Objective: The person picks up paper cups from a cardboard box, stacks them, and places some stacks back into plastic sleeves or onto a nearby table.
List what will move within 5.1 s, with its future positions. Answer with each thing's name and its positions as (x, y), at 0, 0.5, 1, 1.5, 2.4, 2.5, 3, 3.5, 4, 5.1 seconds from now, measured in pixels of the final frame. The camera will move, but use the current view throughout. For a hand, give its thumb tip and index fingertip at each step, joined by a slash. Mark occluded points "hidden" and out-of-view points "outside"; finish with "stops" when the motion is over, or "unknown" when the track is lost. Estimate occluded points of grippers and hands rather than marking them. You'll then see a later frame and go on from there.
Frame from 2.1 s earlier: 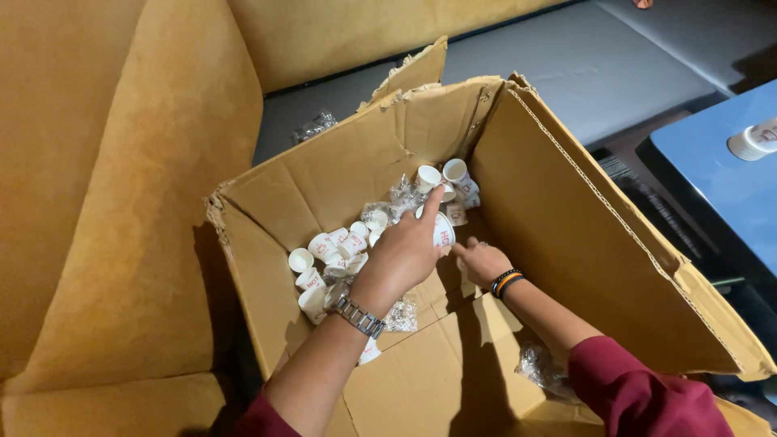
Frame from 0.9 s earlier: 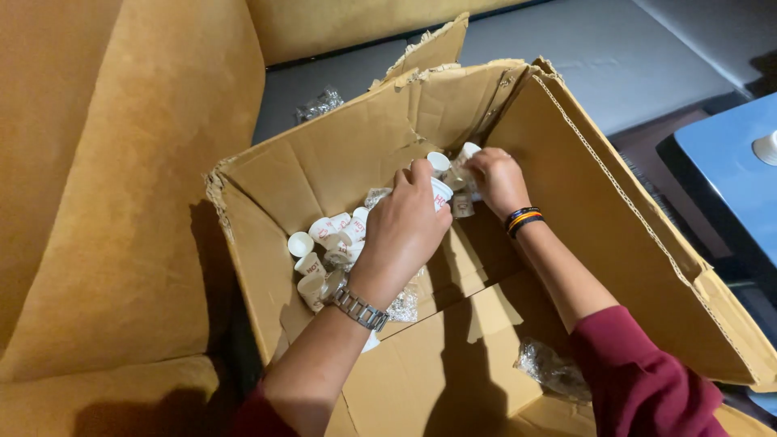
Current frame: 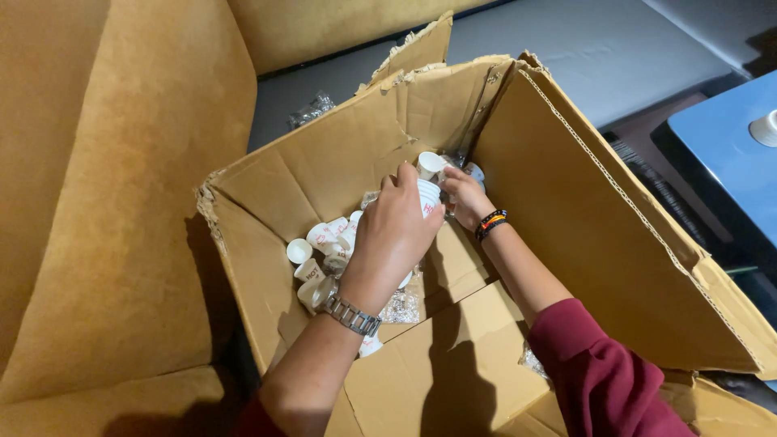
stack of white paper cups: (424, 199) (408, 181) (419, 193) (413, 191) (417, 198) (416, 198) (412, 198) (413, 195) (415, 198) (423, 209)
white paper cup with red print: (430, 165) (430, 165) (447, 187) (424, 162) hidden hidden hidden hidden hidden hidden
white paper cup with red print: (455, 203) (455, 203) (455, 203) (455, 203) (455, 227) (452, 225) (426, 169) hidden hidden hidden
white paper cup with red print: hidden hidden hidden (430, 237) (430, 237) (430, 237) (430, 237) (430, 237) (438, 174) hidden
left hand: (438, 208)/(411, 176) (422, 197)/(371, 125) (435, 207)/(404, 175) (425, 214)/(388, 144) (422, 216)/(403, 181) (420, 216)/(402, 180) (416, 219)/(397, 172) (421, 210)/(401, 175) (432, 219)/(409, 180) (432, 226)/(414, 188)
right hand: (443, 184)/(441, 168) (431, 162)/(429, 158) (459, 208)/(444, 195) (448, 158)/(433, 167) (462, 224)/(467, 215) (454, 235)/(458, 217) (442, 167)/(437, 156) (422, 217)/(422, 219) (453, 171)/(454, 165) (447, 214)/(448, 196)

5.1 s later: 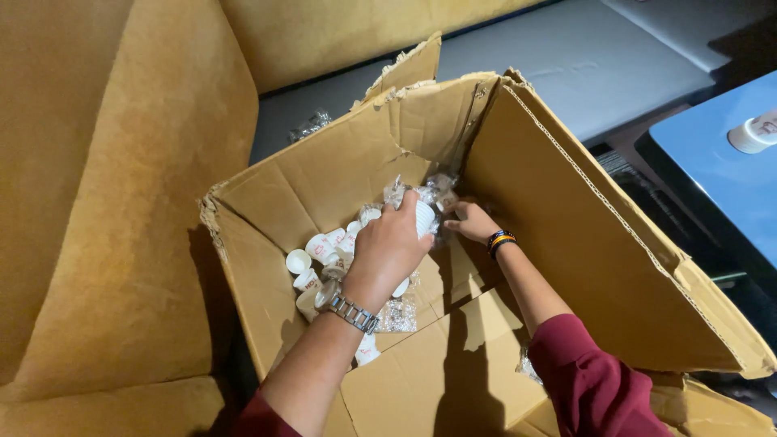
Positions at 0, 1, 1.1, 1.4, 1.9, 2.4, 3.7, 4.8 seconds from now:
stack of white paper cups: (420, 220) (422, 220) (423, 220) (419, 217) (412, 208) (415, 208) (413, 204) (421, 211)
white paper cup with red print: hidden (463, 209) (461, 214) (452, 193) hidden hidden hidden hidden
left hand: (430, 236)/(411, 200) (425, 239)/(415, 196) (429, 239)/(416, 196) (427, 238)/(415, 191) (419, 228)/(403, 184) (422, 230)/(404, 186) (433, 226)/(406, 174) (426, 233)/(412, 179)
right hand: (445, 225)/(446, 207) (448, 227)/(455, 212) (449, 232)/(455, 218) (453, 204)/(453, 199) (443, 162)/(427, 173) (409, 238)/(407, 236) (456, 162)/(436, 167) (443, 215)/(442, 216)

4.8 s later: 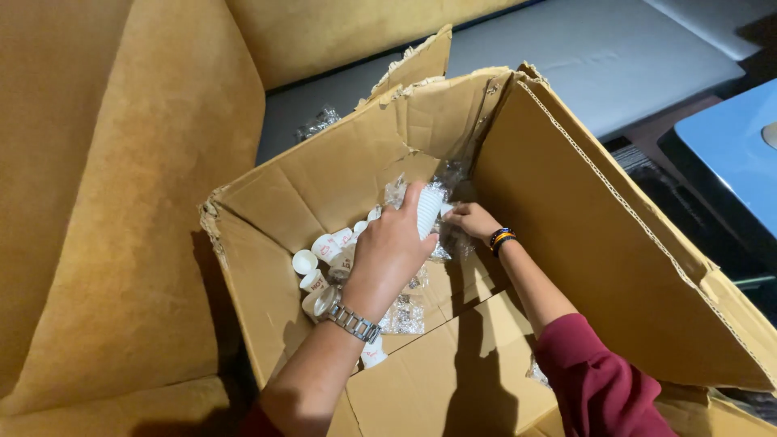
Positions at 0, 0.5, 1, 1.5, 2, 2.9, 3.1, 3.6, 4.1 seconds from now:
stack of white paper cups: (425, 214) (422, 210) (421, 207) (418, 205) (420, 206) (413, 200) (414, 200) (417, 211) (413, 204)
left hand: (431, 237)/(416, 181) (428, 233)/(404, 161) (426, 227)/(408, 169) (431, 224)/(403, 162) (432, 228)/(408, 161) (421, 227)/(395, 164) (418, 223)/(391, 153) (421, 235)/(407, 168) (418, 229)/(401, 164)
right hand: (450, 215)/(449, 215) (428, 185)/(424, 178) (437, 260)/(426, 223) (455, 216)/(443, 194) (454, 221)/(444, 216) (433, 186)/(412, 160) (433, 187)/(410, 158) (420, 207)/(415, 205) (444, 157)/(441, 145)

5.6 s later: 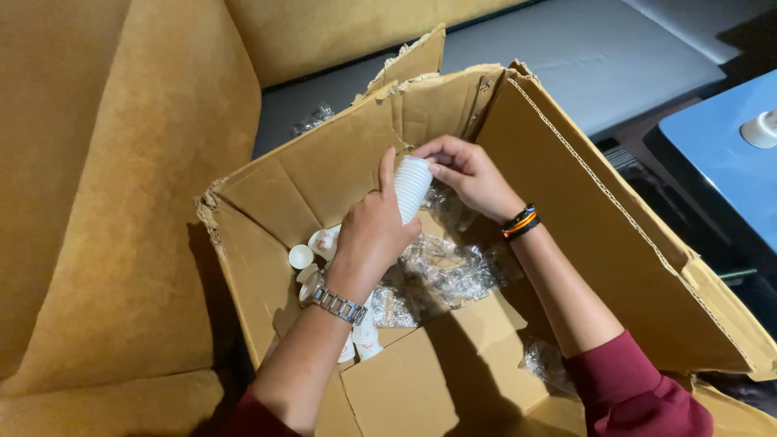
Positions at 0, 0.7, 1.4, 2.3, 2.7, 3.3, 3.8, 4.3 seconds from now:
stack of white paper cups: (409, 195) (403, 198) (413, 197) (404, 205) (403, 198) (394, 198) (387, 199) (388, 207)
left hand: (413, 222)/(387, 152) (411, 218)/(389, 146) (414, 229)/(389, 153) (419, 219)/(385, 148) (410, 219)/(388, 144) (401, 214)/(371, 134) (402, 203)/(366, 136) (404, 206)/(371, 152)
right hand: (433, 163)/(421, 151) (400, 239)/(389, 217) (437, 152)/(427, 147) (384, 249)/(381, 227) (425, 154)/(412, 134) (418, 148)/(376, 148) (385, 209)/(379, 202) (415, 180)/(418, 169)

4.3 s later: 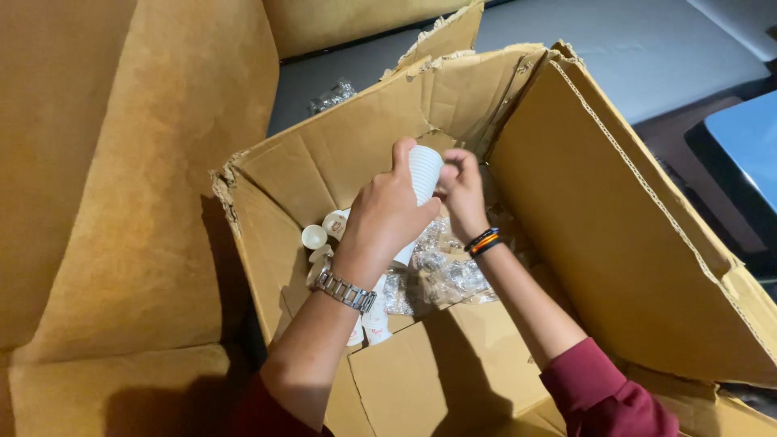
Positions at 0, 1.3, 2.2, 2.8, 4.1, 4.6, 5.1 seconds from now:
stack of white paper cups: (416, 197) (433, 211) (477, 266) (560, 219) (675, 167) (699, 171) (658, 200)
clear printed plastic sleeve: hidden hidden (525, 313) (505, 298) (533, 294) (533, 301) (514, 300)
left hand: (434, 197)/(402, 136) (442, 217)/(427, 150) (480, 218)/(462, 197) (497, 295)/(484, 276) (502, 258)/(494, 246) (517, 250)/(524, 235) (517, 236)/(519, 214)
right hand: (441, 168)/(445, 157) (418, 228)/(411, 207) (486, 285)/(488, 201) (528, 241)/(609, 150) (632, 192)/outside (648, 205)/outside (561, 236)/outside

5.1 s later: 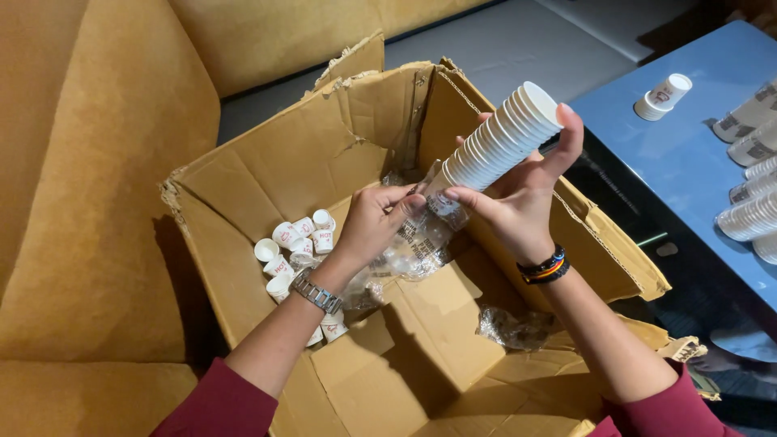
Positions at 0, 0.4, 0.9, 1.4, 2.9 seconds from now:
stack of white paper cups: (495, 148) (457, 177) (444, 192) (426, 219) (401, 278)
clear printed plastic sleeve: (415, 243) (414, 269) (405, 268) (405, 262) (402, 261)
left hand: (423, 201)/(426, 185) (432, 208)/(442, 194) (428, 212)/(427, 171) (433, 222)/(416, 156) (379, 169)/(390, 174)
right hand: (447, 190)/(562, 119) (442, 201)/(495, 129) (438, 210)/(475, 146) (462, 210)/(449, 179) (410, 246)/(405, 224)

